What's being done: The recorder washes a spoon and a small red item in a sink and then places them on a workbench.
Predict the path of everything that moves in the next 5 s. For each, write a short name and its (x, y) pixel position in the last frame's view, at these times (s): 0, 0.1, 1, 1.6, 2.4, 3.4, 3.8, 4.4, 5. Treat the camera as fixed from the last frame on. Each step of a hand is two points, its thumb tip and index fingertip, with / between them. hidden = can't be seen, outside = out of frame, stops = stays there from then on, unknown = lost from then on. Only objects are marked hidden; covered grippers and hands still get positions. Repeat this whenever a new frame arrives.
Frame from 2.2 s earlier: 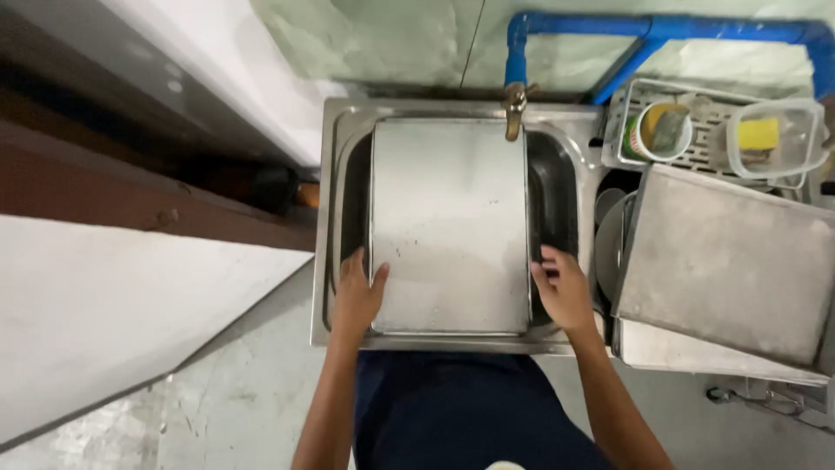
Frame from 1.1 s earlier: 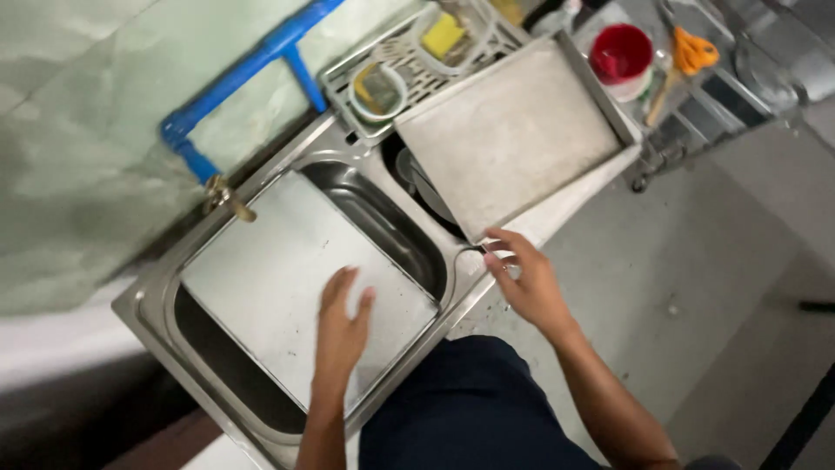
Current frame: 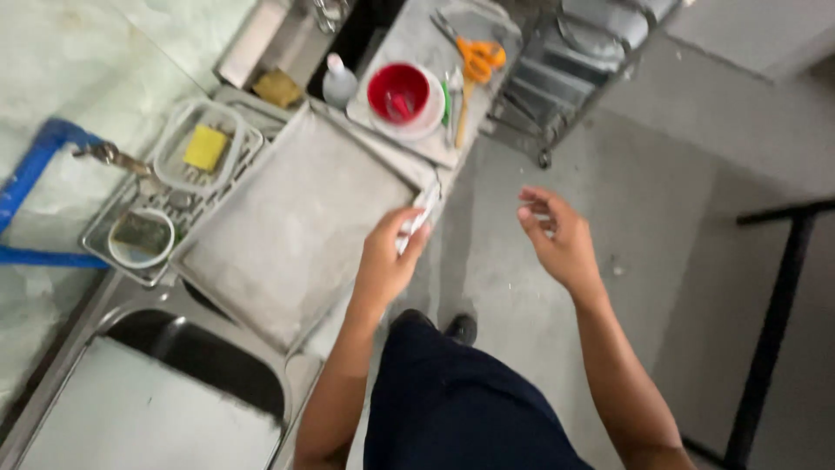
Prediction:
metal spoon: (451, 103) (451, 103) (471, 160) (459, 81) (299, 447) (216, 398) (192, 389) (185, 376) (195, 383)
left hand: (428, 229)/(423, 212) (430, 220)/(427, 204) (440, 195)/(429, 185) (413, 365)/(404, 358) outside/(319, 467) outside (63, 374)/(76, 389) (40, 416)/(69, 415) (133, 379)/(157, 360)
right hand: (521, 212)/(528, 193) (521, 195)/(523, 176) (487, 125)/(491, 127) (480, 31)/(475, 30) (265, 423)/(266, 414) (210, 405)/(217, 415) (169, 401)/(175, 405) (162, 384)/(163, 385) (179, 402)/(177, 409)

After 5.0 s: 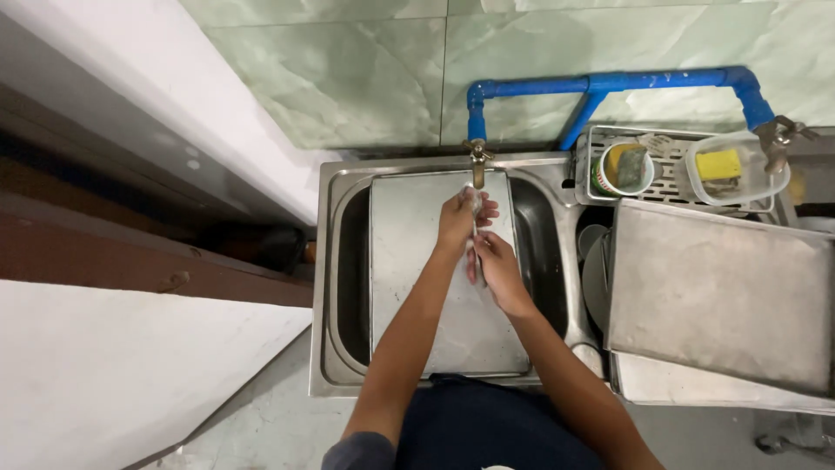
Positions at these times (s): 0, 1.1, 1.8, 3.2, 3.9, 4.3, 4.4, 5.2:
metal spoon: (475, 235) (473, 234) (480, 224) (481, 210) (480, 222) (482, 227) (483, 227) (477, 236)
left hand: (469, 189)/(485, 196) (476, 194)/(485, 210) (490, 181)/(490, 188) (479, 177)/(492, 196) (488, 186)/(490, 192) (468, 178)/(474, 201) (472, 177)/(488, 196) (481, 191)/(481, 186)
right hand: (477, 237)/(466, 236) (481, 240)/(467, 248) (487, 235)/(475, 247) (472, 214)/(466, 220) (485, 198)/(476, 208) (479, 207)/(470, 215) stops

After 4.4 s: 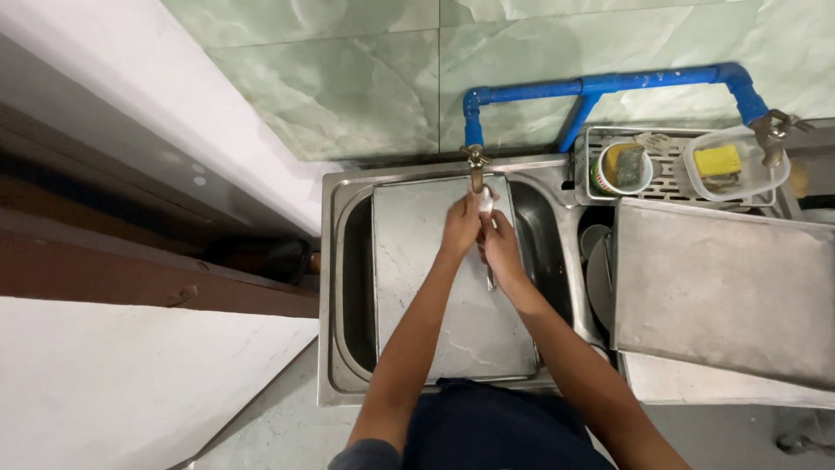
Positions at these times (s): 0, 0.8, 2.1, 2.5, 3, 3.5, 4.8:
metal spoon: (488, 236) (483, 246) (463, 232) (480, 243) (469, 240) (481, 249) (483, 246)
brass tap handle: (476, 158) (476, 158) (457, 140) (458, 138) (477, 142) stops
left hand: (476, 187)/(492, 205) (485, 200)/(485, 195) (480, 135)/(457, 125) (466, 138)/(464, 139) (437, 131)/(443, 135) (464, 188)/(474, 202) (469, 193)/(479, 218)
right hand: (485, 214)/(475, 221) (480, 217)/(471, 227) (461, 203)/(457, 197) (470, 198)/(468, 212) (463, 202)/(471, 211) (482, 235)/(468, 244) (485, 258)/(482, 249)

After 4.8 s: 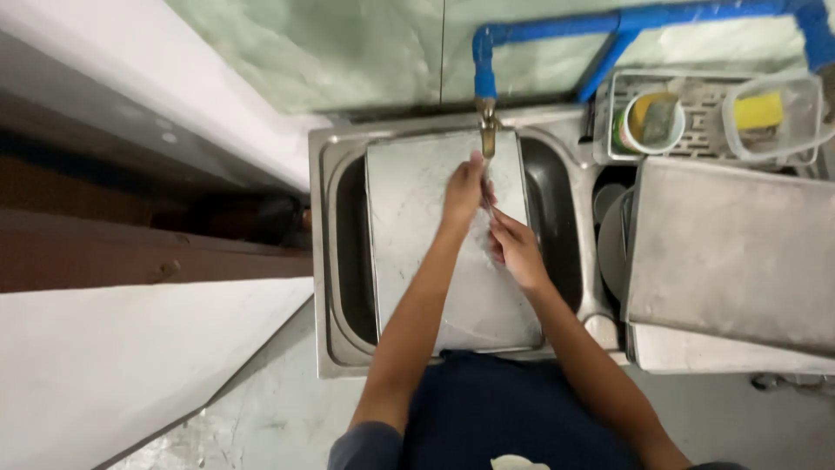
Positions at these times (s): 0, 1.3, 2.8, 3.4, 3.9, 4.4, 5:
metal spoon: (492, 209) (497, 211) (489, 157) (466, 147) (475, 176) (491, 187) (494, 192)
left hand: (476, 152)/(487, 179) (493, 160)/(508, 184) (481, 186)/(486, 180) (456, 143)/(458, 147) (462, 124)/(477, 154) (490, 163)/(496, 152) (486, 157)/(492, 158)
right hand: (494, 222)/(490, 212) (501, 220)/(489, 216) (482, 146)/(476, 163) (467, 144)/(464, 157) (474, 201)/(469, 185) (498, 191)/(486, 197) (496, 196)/(483, 211)

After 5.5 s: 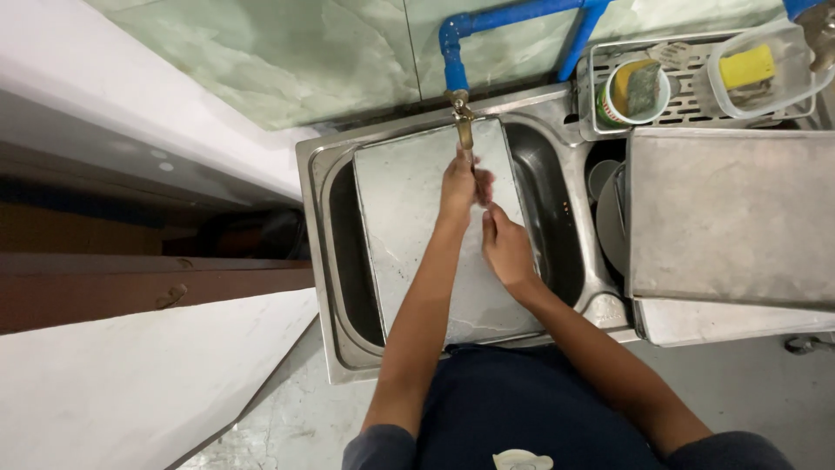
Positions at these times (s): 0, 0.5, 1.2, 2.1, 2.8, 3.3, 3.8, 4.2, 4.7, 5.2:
metal spoon: (483, 198) (487, 193) (481, 192) (485, 197) (481, 191) (485, 190) (483, 194) (482, 195) (479, 195) (483, 177)
left hand: (458, 143)/(478, 162) (468, 109)/(450, 91) (452, 108)/(473, 100) (492, 115)/(455, 80) (475, 157)/(475, 138) (487, 114)/(479, 74) (455, 113)/(421, 82) (479, 145)/(486, 159) (489, 159)/(485, 154) (495, 157)/(502, 156)
right hand: (488, 215)/(486, 210) (492, 211)/(491, 200) (489, 213)/(492, 201) (490, 214)/(489, 205) (491, 211)/(486, 205) (496, 211)/(488, 204) (491, 213)/(484, 206) (490, 213)/(478, 210) (487, 215)/(476, 214) (486, 187)/(479, 194)

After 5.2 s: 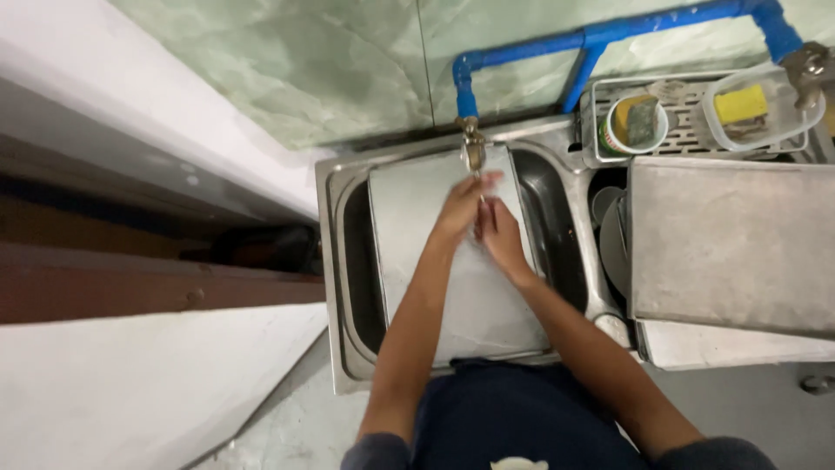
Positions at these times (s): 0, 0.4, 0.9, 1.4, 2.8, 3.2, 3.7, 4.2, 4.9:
metal spoon: (480, 196) (468, 181) (461, 187) (468, 184) (473, 216) (473, 182) (463, 195) (471, 225) (445, 391)
brass tap handle: (472, 136) (472, 136) (472, 136) (472, 136) (461, 124) (456, 125) (453, 121) (447, 132) (447, 132)
left hand: (491, 177)/(498, 176) (459, 162)/(469, 166) (449, 161)/(452, 167) (466, 171)/(471, 176) (484, 135)/(452, 125) (465, 134)/(458, 123) (450, 133)/(454, 104) (441, 210)/(434, 192) (461, 373)/(458, 374)
right hand: (483, 205)/(476, 212) (465, 163)/(473, 187) (468, 218)/(464, 224) (479, 196)/(470, 193) (467, 182)/(466, 181) (462, 177)/(454, 168) (470, 201)/(462, 193) (461, 214)/(459, 215) (436, 383)/(429, 374)

